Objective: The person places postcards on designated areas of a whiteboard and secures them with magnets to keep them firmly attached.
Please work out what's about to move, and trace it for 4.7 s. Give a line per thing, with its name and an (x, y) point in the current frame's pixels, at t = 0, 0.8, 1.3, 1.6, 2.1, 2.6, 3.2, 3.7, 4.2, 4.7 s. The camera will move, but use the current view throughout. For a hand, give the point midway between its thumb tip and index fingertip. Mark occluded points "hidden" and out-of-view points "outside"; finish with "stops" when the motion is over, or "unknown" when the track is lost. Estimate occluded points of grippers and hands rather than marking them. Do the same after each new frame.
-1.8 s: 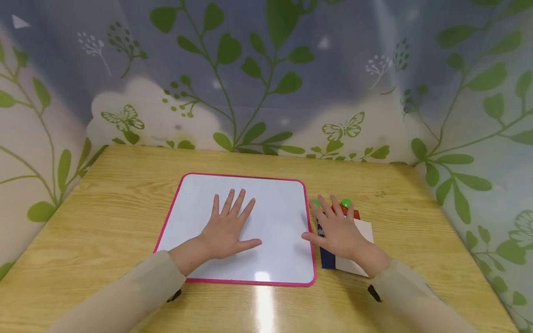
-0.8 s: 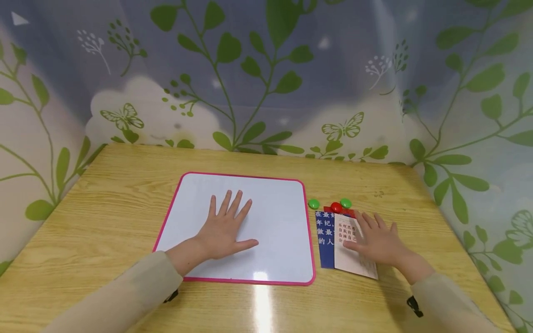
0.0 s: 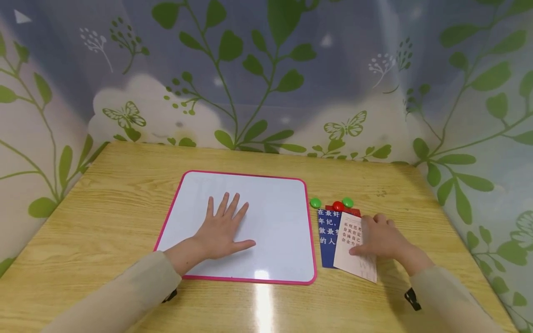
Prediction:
pale pink postcard: (356, 246) (361, 244) (364, 245) (365, 245) (358, 239) (322, 230) (291, 228) (288, 229) stops
right hand: (351, 232) (365, 224) (372, 224) (371, 222) (362, 216) (330, 207) (303, 203) (298, 205) (310, 199) (330, 197)

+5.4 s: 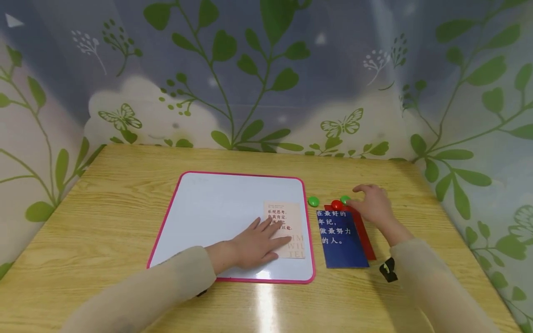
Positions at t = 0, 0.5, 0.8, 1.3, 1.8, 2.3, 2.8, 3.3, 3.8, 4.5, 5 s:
round green magnet: (345, 199) (345, 199) (345, 199) (346, 199) (348, 197) (341, 192) (325, 193) (298, 197) (286, 200) stops
right hand: (347, 195) (347, 197) (343, 198) (342, 198) (344, 197) (338, 193) (322, 194) (296, 198) (285, 201) stops

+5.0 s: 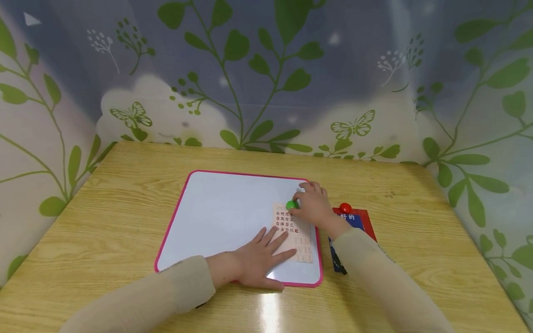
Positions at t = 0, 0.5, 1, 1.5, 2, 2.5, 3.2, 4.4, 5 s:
blue postcard: (351, 242) (351, 242) (351, 242) (351, 242) (350, 243) (350, 242) (352, 237) (321, 222) (278, 221)
right hand: (291, 205) (309, 199) (332, 204) (348, 213) (348, 224) (351, 225) (359, 217) (333, 199) (292, 198)

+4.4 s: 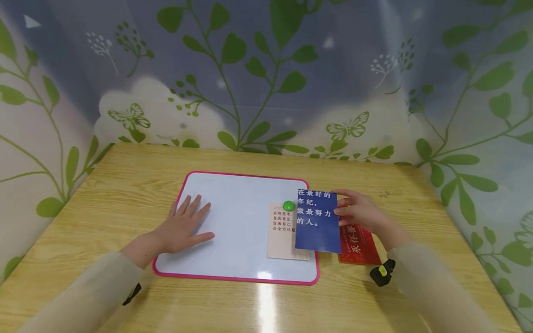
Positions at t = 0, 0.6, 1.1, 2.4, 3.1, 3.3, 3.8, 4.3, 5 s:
blue postcard: (317, 221) (275, 220) (258, 219) (245, 225) stops
right hand: (329, 198) (289, 198) (274, 197) (274, 192) (298, 186) (303, 187) (318, 191) (333, 199) (341, 205)

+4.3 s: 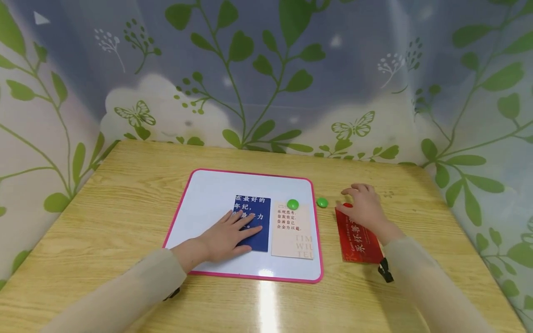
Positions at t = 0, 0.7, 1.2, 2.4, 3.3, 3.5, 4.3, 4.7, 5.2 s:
round red magnet: (347, 206) (347, 208) (347, 208) (322, 195) (268, 196) (261, 197) (251, 200) stops
right hand: (337, 198) (346, 204) (344, 206) (319, 196) (268, 195) (260, 196) (250, 200) (249, 198) (253, 189)

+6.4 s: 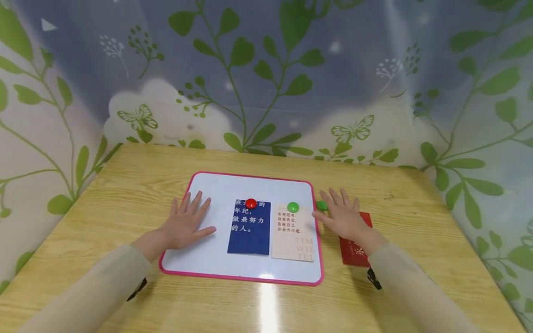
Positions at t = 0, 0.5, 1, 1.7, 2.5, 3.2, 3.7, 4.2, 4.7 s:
red postcard: (358, 238) (358, 238) (358, 238) (359, 236) (353, 227) (295, 217) (247, 216) (223, 217) (215, 216)
right hand: (315, 200) (346, 208) (356, 221) (361, 218) (362, 206) (311, 195) (265, 193) (245, 193) (238, 193)

